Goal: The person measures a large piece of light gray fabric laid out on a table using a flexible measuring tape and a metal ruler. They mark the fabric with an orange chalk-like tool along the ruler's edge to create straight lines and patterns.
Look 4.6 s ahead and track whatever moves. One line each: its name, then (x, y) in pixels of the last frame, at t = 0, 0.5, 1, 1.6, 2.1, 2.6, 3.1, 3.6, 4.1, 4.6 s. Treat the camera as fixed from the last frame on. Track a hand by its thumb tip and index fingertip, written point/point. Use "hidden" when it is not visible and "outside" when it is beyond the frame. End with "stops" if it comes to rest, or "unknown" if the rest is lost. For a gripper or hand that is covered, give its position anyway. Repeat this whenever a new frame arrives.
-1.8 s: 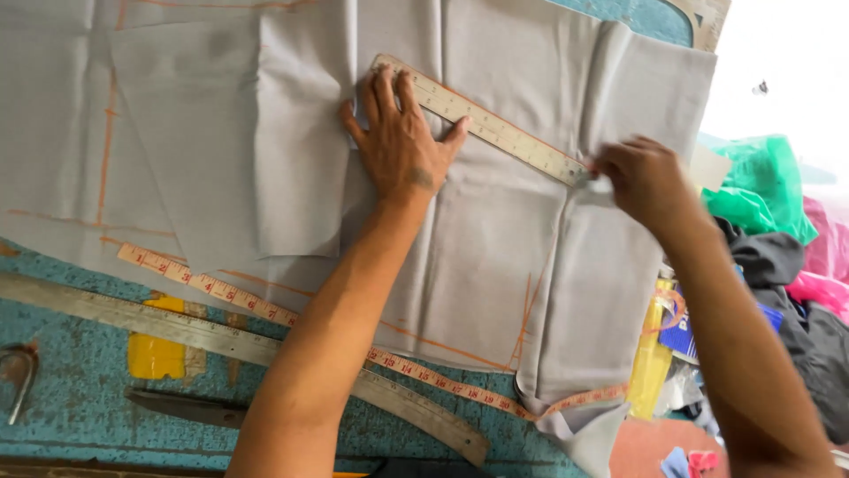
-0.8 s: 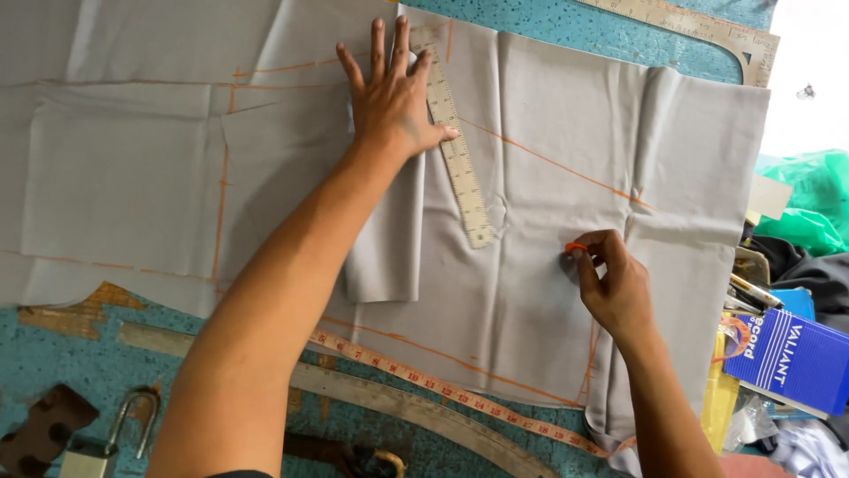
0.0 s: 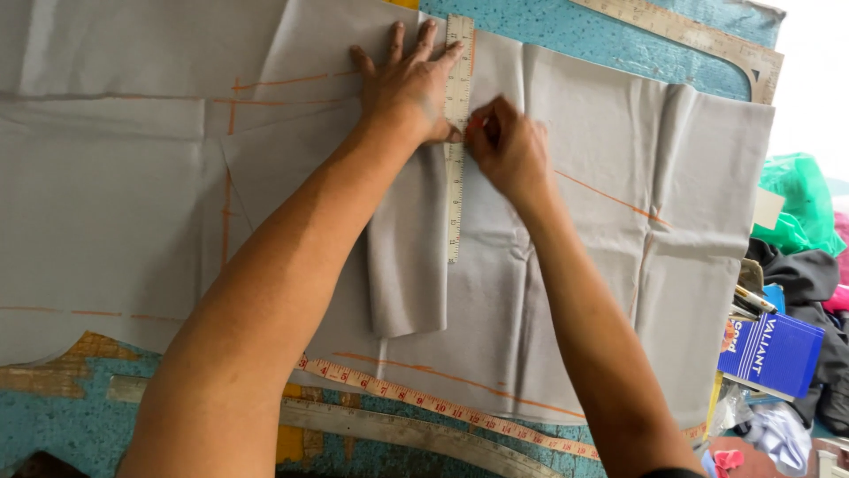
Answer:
short straight metal ruler: (456, 139) (461, 137) (456, 140) (456, 140) (456, 140) (456, 140) (456, 140) (456, 140) (465, 92) (542, 150)
orange tailor's chalk: (472, 130) (517, 132) (561, 133) (541, 147) (537, 150) (501, 125) (480, 42) (611, 144) (624, 345) (571, 474)
left hand: (460, 143)/(460, 42) (452, 135)/(460, 48) (498, 165)/(497, 120) (571, 215)/(555, 170) (569, 216)/(552, 181) (566, 215)/(552, 181) (563, 217)/(550, 182) (547, 213)/(547, 163) (491, 143)/(466, 110) (510, 176)/(495, 160)
right hand: (478, 126)/(480, 124) (481, 182)/(491, 189) (570, 134)/(571, 123) (553, 147)/(542, 143) (551, 146)/(539, 147) (510, 120)/(501, 121) (496, 36)/(486, 37) (615, 139)/(615, 137) (637, 339)/(622, 332) (579, 464)/(571, 465)

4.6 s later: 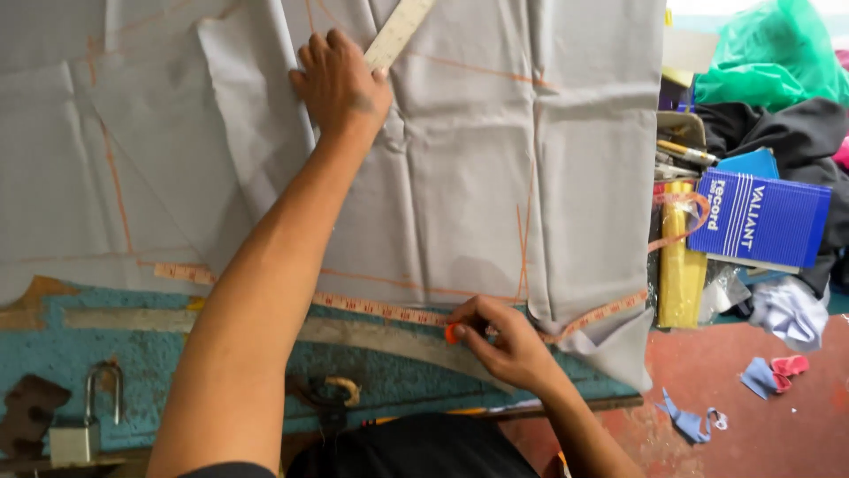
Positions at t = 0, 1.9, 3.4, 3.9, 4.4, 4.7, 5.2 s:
short straight metal ruler: (401, 29) (283, 364) stops
orange tailor's chalk: (454, 333) (428, 334) (422, 170) (444, 159) (436, 165) (445, 172) (455, 160)
folded gray cut fabric piece: (232, 126) (270, 153) (248, 156) stops
left hand: (378, 66)/(353, 51) (227, 95)/(183, 76) (420, 213)/(420, 127) (419, 212)/(420, 127) (451, 210)/(449, 128) stops
right hand: (459, 323)/(455, 326) (436, 336)/(433, 339) (433, 167)/(430, 170) (450, 156)/(449, 158) (449, 168)/(446, 170) (456, 161)/(456, 169) (466, 159)/(465, 162)

